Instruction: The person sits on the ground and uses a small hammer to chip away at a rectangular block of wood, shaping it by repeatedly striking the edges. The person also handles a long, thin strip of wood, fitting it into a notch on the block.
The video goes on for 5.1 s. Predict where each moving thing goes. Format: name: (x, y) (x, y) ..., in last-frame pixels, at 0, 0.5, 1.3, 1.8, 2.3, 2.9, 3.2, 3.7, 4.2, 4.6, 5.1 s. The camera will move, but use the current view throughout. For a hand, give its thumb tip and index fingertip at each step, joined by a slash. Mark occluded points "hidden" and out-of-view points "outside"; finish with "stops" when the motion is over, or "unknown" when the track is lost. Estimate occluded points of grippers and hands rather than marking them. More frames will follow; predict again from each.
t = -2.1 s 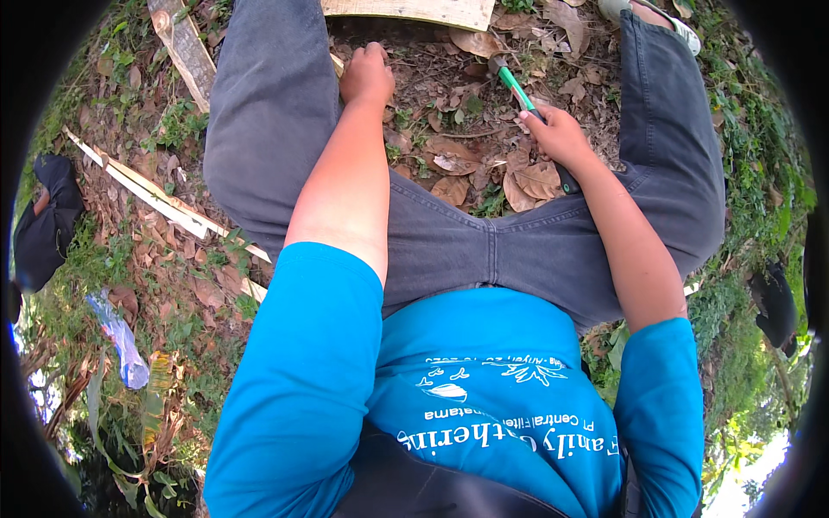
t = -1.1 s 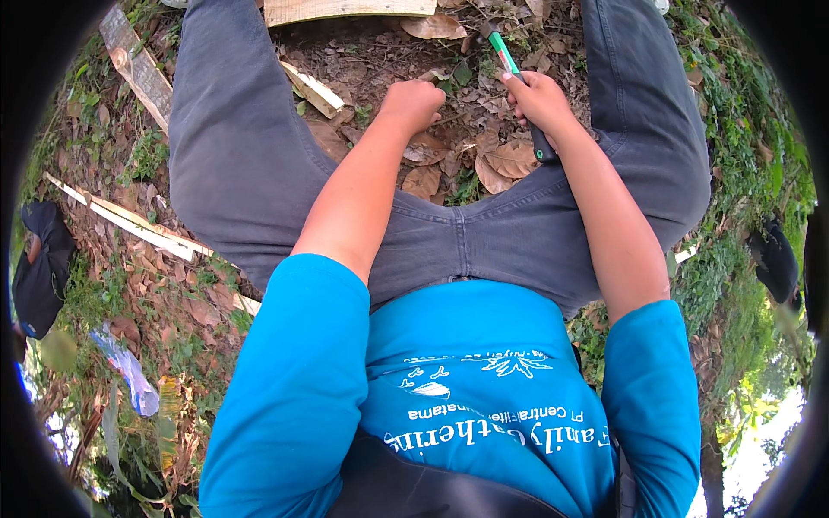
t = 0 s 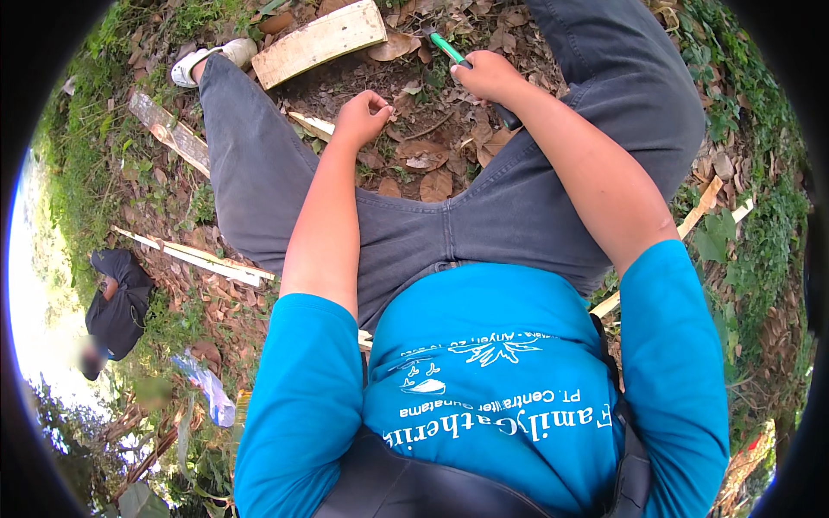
green-handled claw hammer: (466, 69) (460, 68) (447, 65) (441, 67) (443, 69) stops
rectangular layered wood block: (319, 43) (319, 43) (337, 84) (330, 74) (345, 63) (342, 56) stops
left hand: (387, 109)/(382, 108) (344, 47)/(339, 38) (340, 91)/(339, 46) (319, 83)/(326, 52) (321, 62)/(328, 54) (321, 45)/(322, 39) (310, 40)/(310, 33) (317, 24)/(309, 23) (321, 18)/(314, 15) stops
right hand: (451, 68)/(466, 83) (448, 73)/(461, 86) (444, 76)/(451, 82) (439, 78)/(447, 86) (437, 76)/(450, 84) (439, 77)/(454, 87) stops

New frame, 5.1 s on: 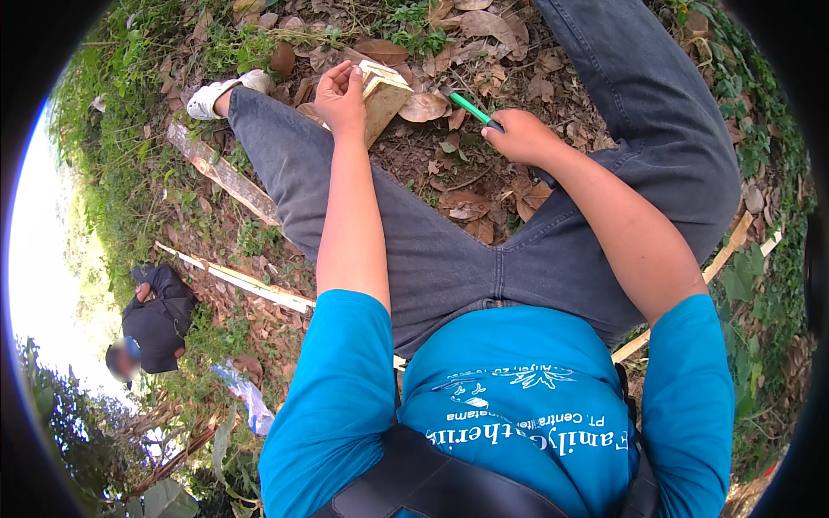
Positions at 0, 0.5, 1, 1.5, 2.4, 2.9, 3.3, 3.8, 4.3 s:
green-handled claw hammer: (488, 122) (490, 120) (490, 121) (491, 119) (400, 79) (405, 85) (395, 79) (396, 75) (342, 75)
left hand: (358, 68)/(349, 62) (361, 68)/(353, 67) (361, 69)/(355, 69) (365, 68)/(360, 66) (374, 63)/(356, 66) (378, 64)/(359, 67) (379, 64)/(356, 66) (378, 69)/(356, 73) (392, 113)/(348, 96)
right hand: (484, 133)/(496, 138) (485, 133)/(499, 140) (487, 132)/(501, 140) (488, 130)/(504, 140) (391, 84)/(395, 71) (399, 92)/(405, 80) (391, 87)/(396, 77) (395, 88)/(397, 77) (343, 92)/(346, 73)

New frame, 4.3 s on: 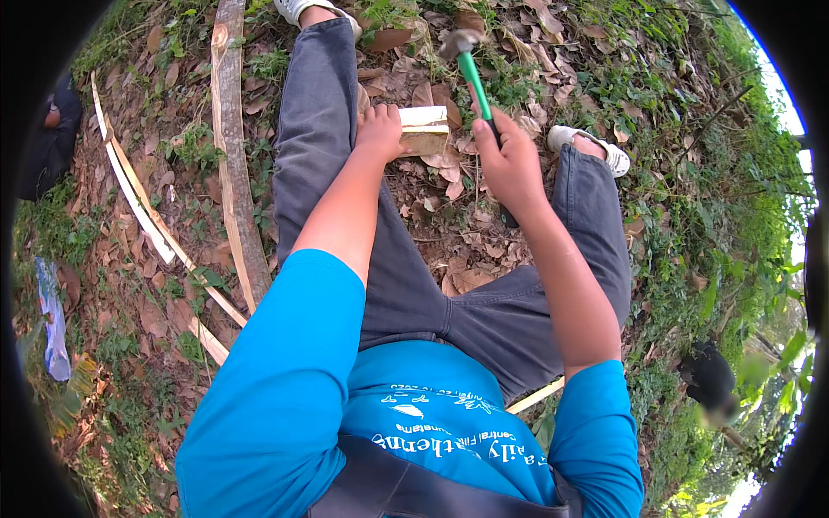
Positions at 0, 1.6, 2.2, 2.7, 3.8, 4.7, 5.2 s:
green-handled claw hammer: (484, 113) (499, 122) (497, 128) (523, 109) (479, 164) (509, 182) (511, 185)
rectangular layered wood block: (412, 131) (424, 131) (428, 131) (423, 134) (430, 134) (441, 122) (418, 129)
left hand: (407, 149)/(391, 109) (414, 150)/(402, 112) (414, 151)/(405, 112) (409, 155)/(400, 116) (415, 152)/(409, 113) (428, 142)/(428, 96) (390, 145)/(382, 82)
right hand: (479, 123)/(480, 112) (497, 136)/(500, 121) (491, 141)/(491, 131) (505, 127)/(503, 120) (469, 167)/(479, 172) (499, 170)/(499, 183) (504, 170)/(501, 181)

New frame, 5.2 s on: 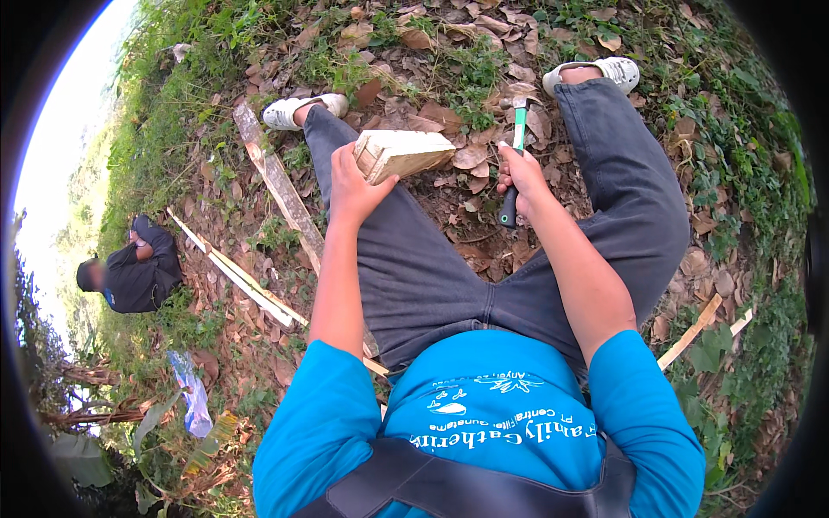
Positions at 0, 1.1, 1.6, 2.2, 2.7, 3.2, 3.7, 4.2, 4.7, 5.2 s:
green-handled claw hammer: (517, 153) (519, 155) (515, 157) (513, 160) (511, 164) (505, 175) (511, 170) (505, 143) (486, 133) (476, 156)
rectangular layered wood block: (403, 153) (467, 137) (465, 135) (465, 135) (465, 135) (465, 135) (465, 135) (465, 135) (445, 129) (437, 130)
left hand: (394, 175)/(356, 136) (443, 175)/(426, 155) (456, 225)/(462, 217) (458, 221)/(462, 216) (429, 177)/(429, 173) (431, 191)/(429, 188) (433, 181)/(433, 174) (412, 146)/(412, 147) (425, 139)/(423, 138) (395, 117)/(395, 116)
right hand: (500, 143)/(506, 154) (504, 139)/(507, 150) (499, 143)/(503, 155) (498, 146)/(502, 159) (492, 154)/(499, 165) (492, 174)/(495, 182) (500, 173)/(504, 181) (492, 147)/(500, 155) (474, 137)/(483, 144) (464, 158)/(466, 168)

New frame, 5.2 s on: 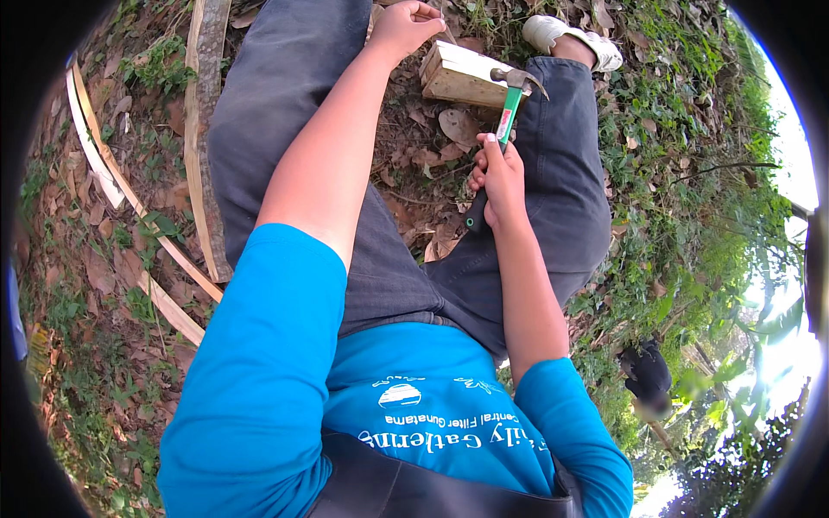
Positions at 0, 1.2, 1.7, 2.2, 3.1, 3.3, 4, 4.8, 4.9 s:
green-handled claw hammer: (500, 142) (482, 139) (485, 137) (545, 47) (503, 73) (522, 63) (542, 59) (602, 66) (509, 66)
left hand: (439, 22)/(435, 19) (450, 46)/(446, 40) (448, 48)/(448, 42) (448, 47)/(446, 42) (444, 53)/(442, 50) (441, 56)/(437, 49) (442, 103)/(423, 59) stops
right hand: (488, 135)/(476, 140) (470, 132)/(460, 136) (475, 133)/(468, 129) (534, 64)/(534, 50) (510, 81)/(511, 66) (515, 75)/(515, 58) (524, 93)/(536, 64) (562, 67)/(593, 36) (517, 91)/(536, 58)

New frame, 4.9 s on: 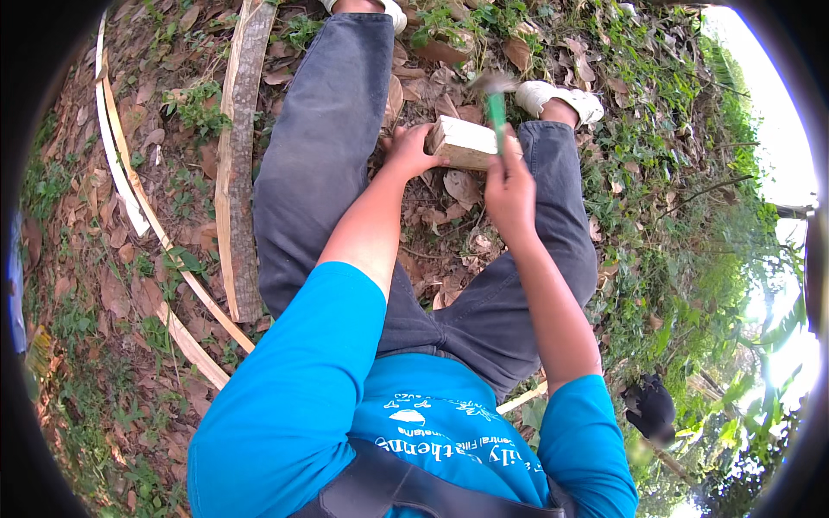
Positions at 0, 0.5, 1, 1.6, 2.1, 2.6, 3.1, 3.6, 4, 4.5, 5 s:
green-handled claw hammer: (500, 135) (490, 159) (486, 137) (590, 116) (573, 126) (529, 138) (475, 192) (489, 191) (518, 243) (483, 248) (574, 256)
rectangular layered wood block: (474, 144) (475, 144) (468, 144) (464, 146) (467, 147) (471, 149) (478, 156) (470, 154) (484, 147) (490, 139) (518, 151)
left hand: (444, 166)/(428, 126) (451, 168)/(436, 126) (446, 167)/(431, 127) (441, 167)/(426, 127) (444, 167)/(431, 127) (445, 169)/(433, 129) (445, 170)/(437, 129) (440, 172)/(433, 134) (445, 161)/(430, 126) (429, 155)/(419, 112) (449, 143)/(427, 116)
right hand: (508, 156)/(522, 125) (494, 173)/(498, 143) (490, 166)/(498, 128) (557, 123)/(585, 92) (528, 142)/(560, 109) (515, 158)/(536, 132) (471, 190)/(472, 182) (478, 202)/(475, 200) (505, 242)/(501, 236) (479, 237)/(478, 243) (571, 247)/(566, 240)

